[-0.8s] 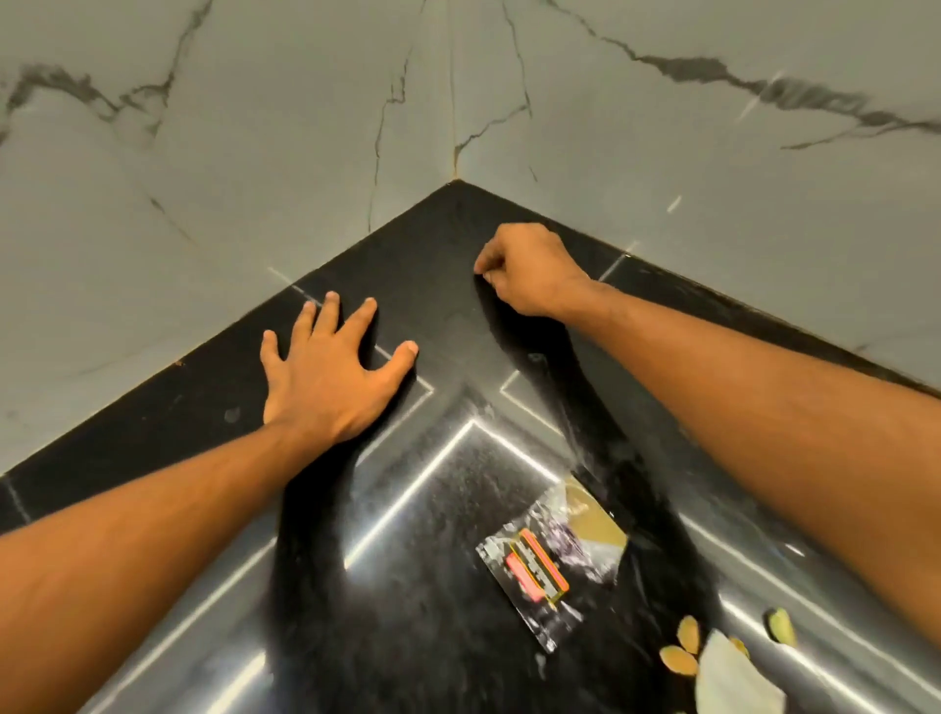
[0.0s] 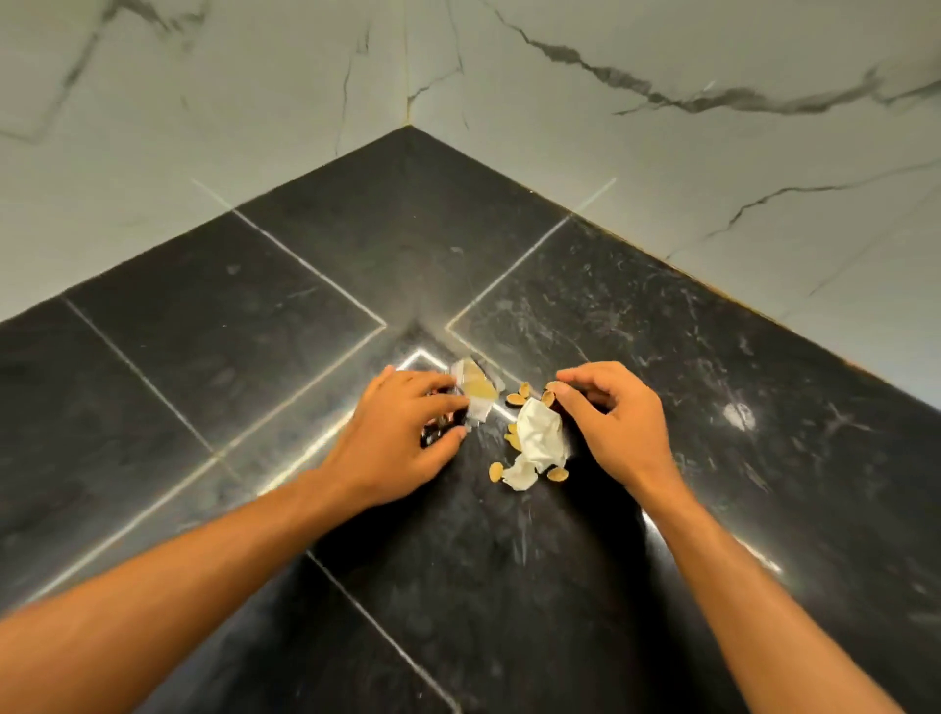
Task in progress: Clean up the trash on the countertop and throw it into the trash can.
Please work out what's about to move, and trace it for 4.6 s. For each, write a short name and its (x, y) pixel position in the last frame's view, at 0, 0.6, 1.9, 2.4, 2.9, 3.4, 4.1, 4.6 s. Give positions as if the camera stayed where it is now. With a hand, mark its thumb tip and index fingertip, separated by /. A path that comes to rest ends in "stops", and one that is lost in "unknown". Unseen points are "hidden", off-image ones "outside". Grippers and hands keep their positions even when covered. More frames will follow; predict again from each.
small printed foil wrapper: (462, 397) (438, 407) (440, 397) (473, 401) hidden hidden (441, 448) hidden
crumpled white tissue: (538, 437) (511, 454) (619, 464) (694, 514) (676, 514) (678, 533) (612, 473) (568, 467)
bunch of almond-like seeds: (520, 396) (520, 396) (520, 396) (520, 396) (567, 471) (525, 461) (459, 445) hidden
left hand: (459, 431)/(467, 408) (431, 436)/(433, 413) (443, 444)/(432, 398) (498, 422)/(449, 451) (592, 511)/(592, 440) (574, 512)/(581, 517) (477, 450)/(484, 429) (505, 403)/(488, 444)
right hand: (555, 386)/(554, 377) (454, 474)/(490, 410) (592, 455)/(597, 455) (696, 479)/(677, 468) (666, 514)/(657, 484) (677, 532)/(672, 502) (591, 495)/(580, 472) (568, 488)/(547, 473)

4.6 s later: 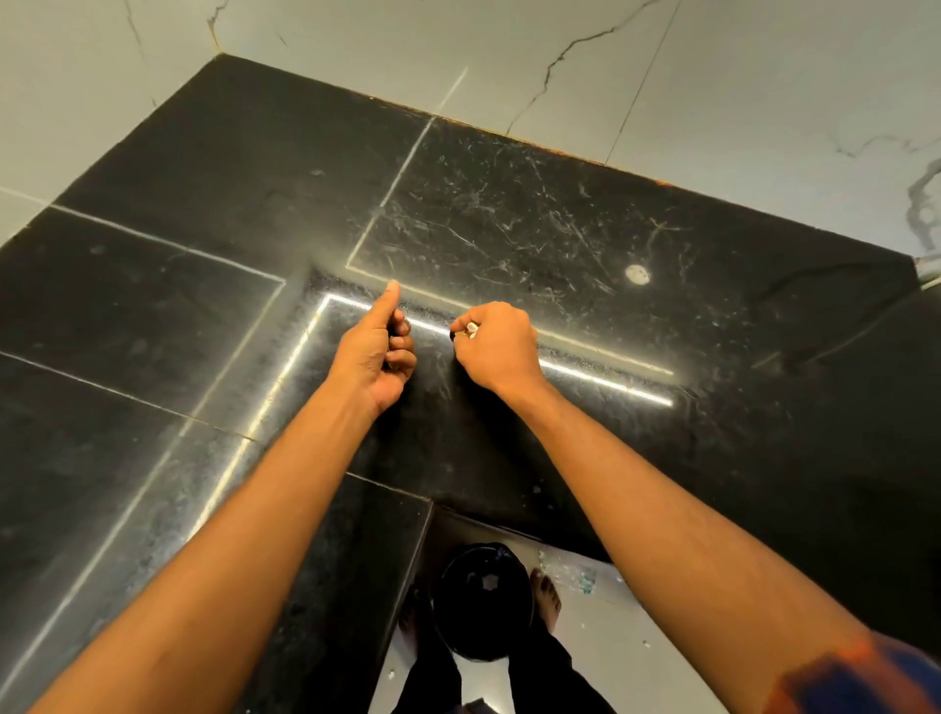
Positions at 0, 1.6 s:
left hand: (398, 284)/(394, 318) (467, 619)/(472, 650)
right hand: (470, 336)/(452, 332) (499, 622)/(494, 614)

